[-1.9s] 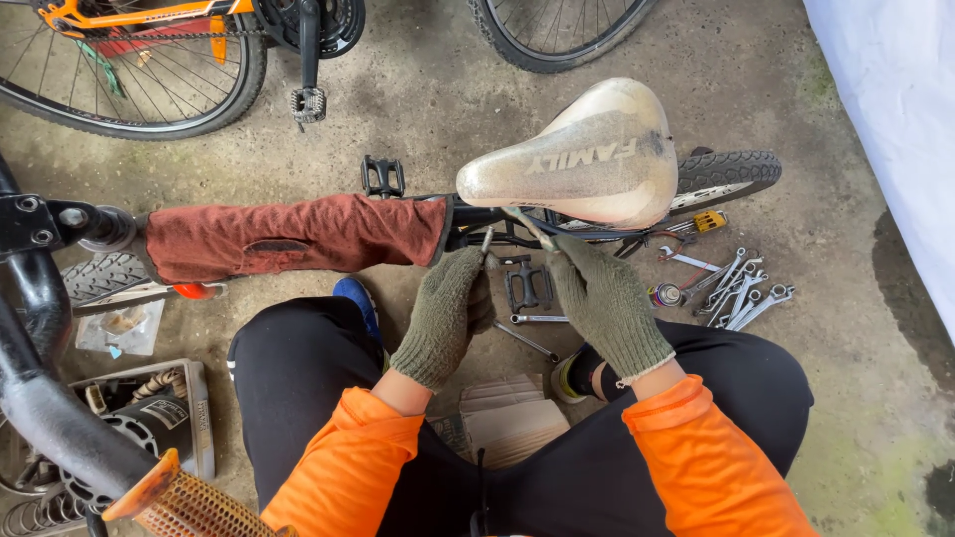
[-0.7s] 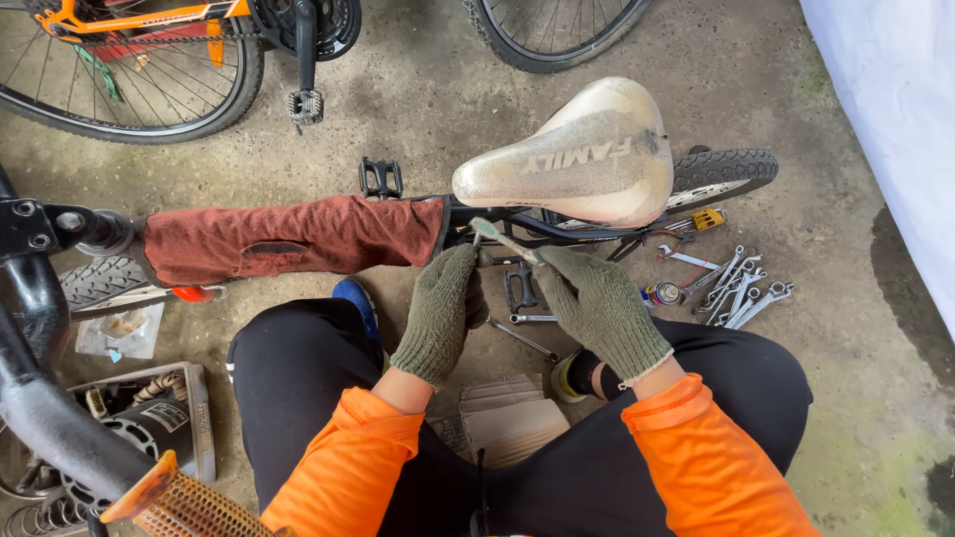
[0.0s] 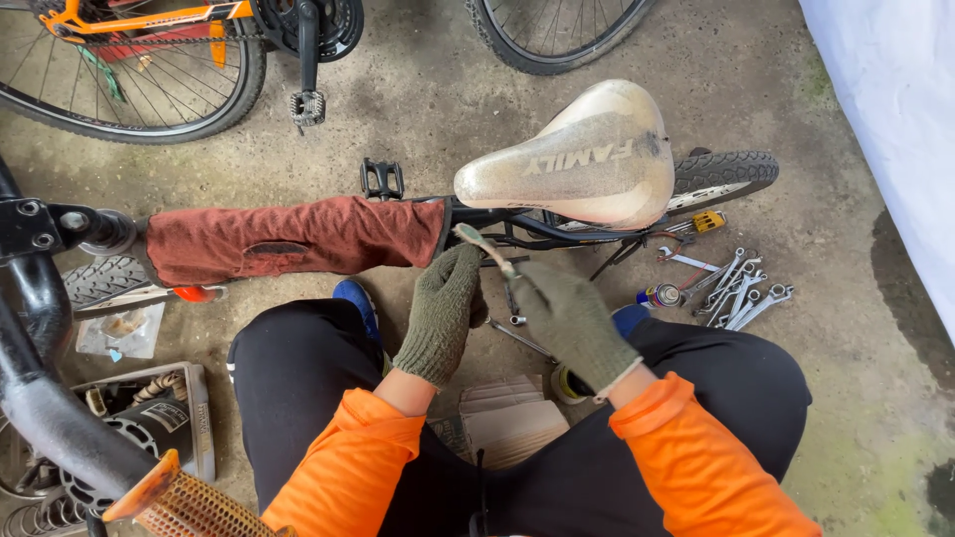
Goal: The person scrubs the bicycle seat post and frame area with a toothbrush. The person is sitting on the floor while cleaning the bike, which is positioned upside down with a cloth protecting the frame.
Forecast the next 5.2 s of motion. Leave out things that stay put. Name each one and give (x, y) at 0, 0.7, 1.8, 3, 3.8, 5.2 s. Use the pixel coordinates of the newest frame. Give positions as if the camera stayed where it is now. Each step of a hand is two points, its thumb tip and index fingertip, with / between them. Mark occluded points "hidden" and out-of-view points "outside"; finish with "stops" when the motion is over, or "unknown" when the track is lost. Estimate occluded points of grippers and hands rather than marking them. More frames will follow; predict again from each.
left hand: (476, 256)/(485, 273) (456, 244)/(465, 270) (467, 246)/(473, 273) (465, 243)/(476, 251) (473, 249)/(483, 263) (460, 235)/(474, 245)
right hand: (512, 285)/(510, 268) (500, 302)/(482, 301) (504, 311)/(493, 303) (508, 303)/(494, 300) (509, 297)/(495, 290) (507, 301)/(501, 286)

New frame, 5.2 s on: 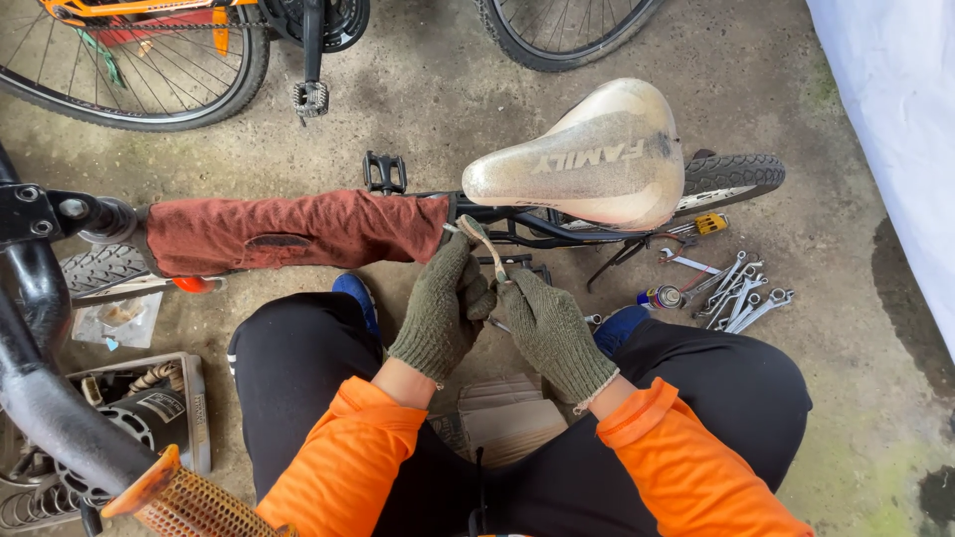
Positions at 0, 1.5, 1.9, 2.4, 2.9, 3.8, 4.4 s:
old toothbrush: (492, 254) (483, 258) (492, 254) (492, 255) (521, 255) (714, 171) (714, 187)
small metal bolt: (449, 228) (434, 219) (452, 224) (443, 220) (456, 219) (446, 193) (470, 209)
left hand: (462, 231)/(476, 241) (452, 225)/(461, 236) (469, 242)/(478, 252) (459, 239)/(457, 255) (473, 234)/(468, 271) (467, 206)/(476, 227) (476, 210)/(487, 231)
right hand: (508, 298)/(502, 283) (489, 283)/(493, 274) (509, 298)/(505, 272) (511, 298)/(503, 275) (537, 273)/(530, 254) (673, 206)/(659, 228) (669, 221)/(644, 224)

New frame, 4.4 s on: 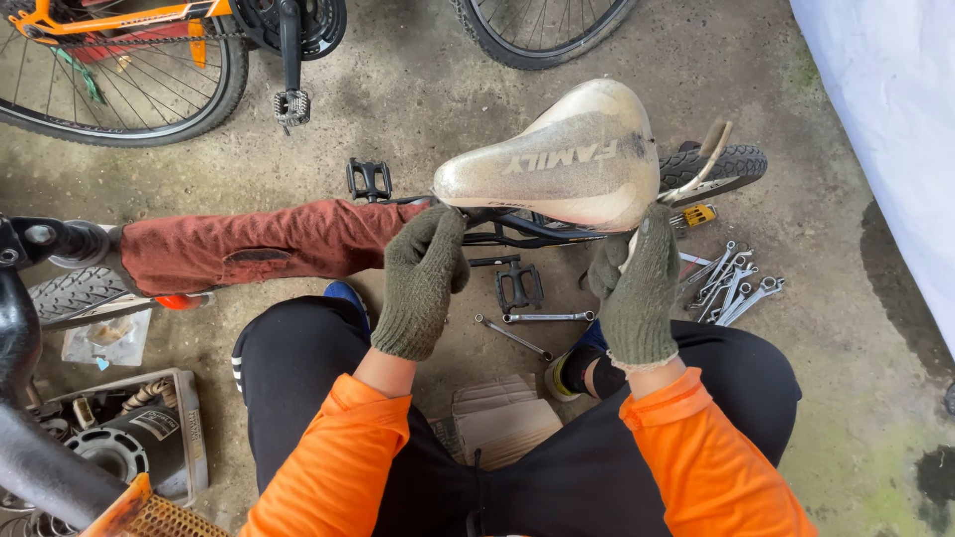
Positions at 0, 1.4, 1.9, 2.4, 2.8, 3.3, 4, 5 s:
old toothbrush: (697, 179) (492, 247) stops
small metal bolt: (452, 210) (462, 217) (455, 216) (455, 219) (462, 223) (457, 219) (458, 230) (449, 222)
left hand: (458, 211)/(470, 232) (467, 235)/(475, 238) (469, 231)/(475, 230) (462, 240)/(461, 263) (473, 236)/(486, 258) (471, 236)/(482, 232) (473, 245)/(480, 242) (443, 230)/(458, 259)
right hand: (654, 215)/(629, 219) (499, 306)/(492, 296) (500, 299)/(492, 289) (499, 316)/(490, 288) (499, 293)/(488, 305) (498, 312)/(491, 292) (501, 314)/(491, 289) (505, 298)/(506, 286)

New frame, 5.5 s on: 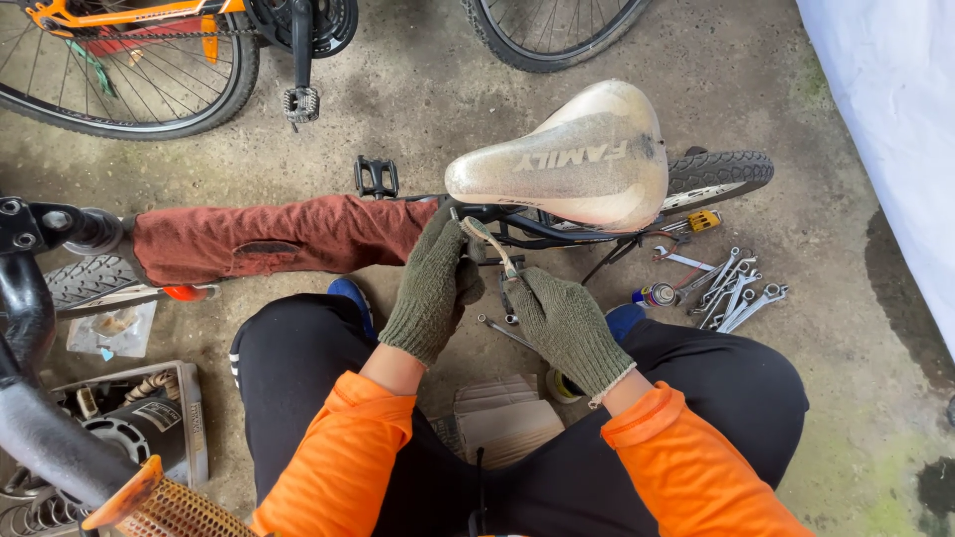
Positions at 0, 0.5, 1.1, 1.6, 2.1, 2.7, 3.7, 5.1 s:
old toothbrush: (500, 251) (503, 248) (507, 248) (497, 255) (493, 259) stops
small metal bolt: (454, 215) (460, 260) (452, 260) (460, 266) (461, 261) hidden hidden hidden
left hand: (456, 223)/(475, 207) (455, 224)/(481, 225) (445, 224)/(463, 206) (462, 226)/(483, 209) (455, 224)/(469, 206) (436, 220)/(450, 204) (435, 220)/(445, 209) (442, 224)/(456, 208)
right hand: (510, 291)/(515, 291) (513, 289)/(517, 291) (512, 287)/(517, 286) (508, 292)/(511, 286) (476, 317)/(496, 295) (496, 315)/(495, 312) (498, 310)/(499, 301) (504, 315)/(495, 294)

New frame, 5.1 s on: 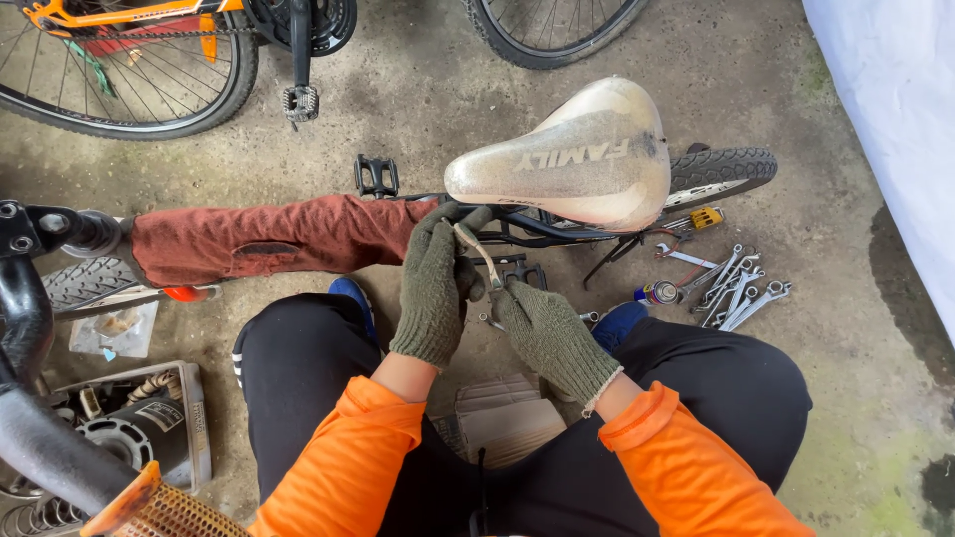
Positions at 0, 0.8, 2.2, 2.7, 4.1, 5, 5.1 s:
old toothbrush: (488, 261) (495, 257) (493, 278) (471, 302) (558, 243) (518, 263) (496, 277)
small metal bolt: hidden hidden (483, 287) (485, 272) (520, 265) (494, 258) (490, 287)
left hand: (443, 224)/(457, 207) (463, 232)/(477, 225) (472, 257)/(486, 234) (482, 243)/(502, 253) (506, 259)/(491, 280) (488, 263)/(495, 257) (488, 265)/(496, 261)
right hand: (505, 315)/(496, 294) (501, 317)/(495, 299) (494, 306)/(497, 279) (497, 312)/(492, 285) (530, 275)/(534, 275) (508, 291)/(521, 277) (498, 305)/(505, 281)

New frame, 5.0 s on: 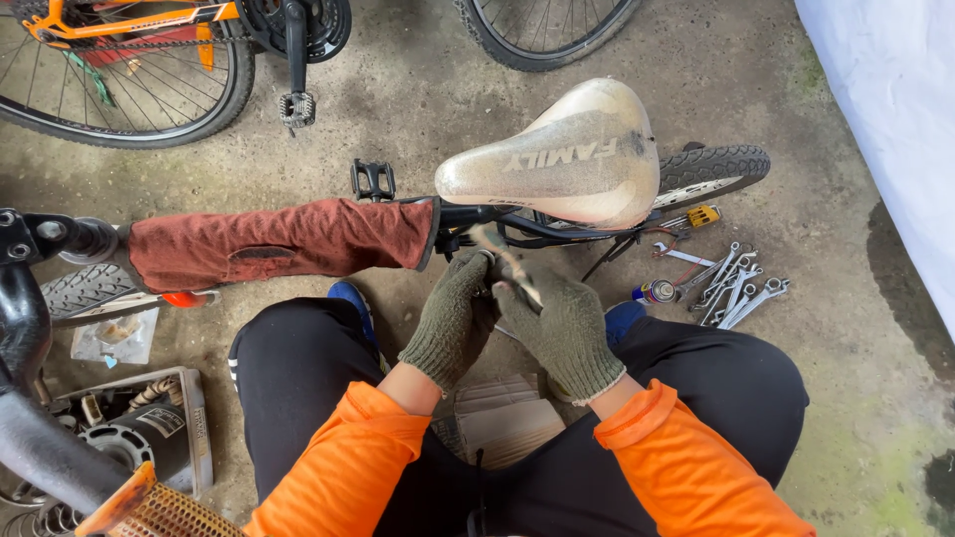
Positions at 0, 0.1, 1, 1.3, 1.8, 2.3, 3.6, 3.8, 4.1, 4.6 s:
old toothbrush: (512, 264) (491, 278) (487, 256) (486, 255) (489, 253) (478, 282) (485, 280) (490, 275) stops
small metal bolt: (489, 260) (485, 289) hidden hidden hidden hidden (481, 257) stops
left hand: (483, 264)/(490, 259) (483, 266)/(490, 263) (455, 240)/(454, 240) (454, 235)/(453, 226) (453, 235)/(456, 229) (487, 301)/(496, 260) (433, 264)/(467, 257) (436, 267)/(474, 255) (445, 266)/(481, 249) (479, 265)/(469, 249)
right hand: (502, 292)/(516, 278) (493, 306)/(499, 282) (506, 291)/(509, 270) (507, 290)/(510, 270) (509, 287)/(514, 269) (476, 289)/(496, 271) (492, 311)/(493, 283) (494, 308)/(495, 283) (494, 313)/(497, 280) (479, 308)/(487, 277)

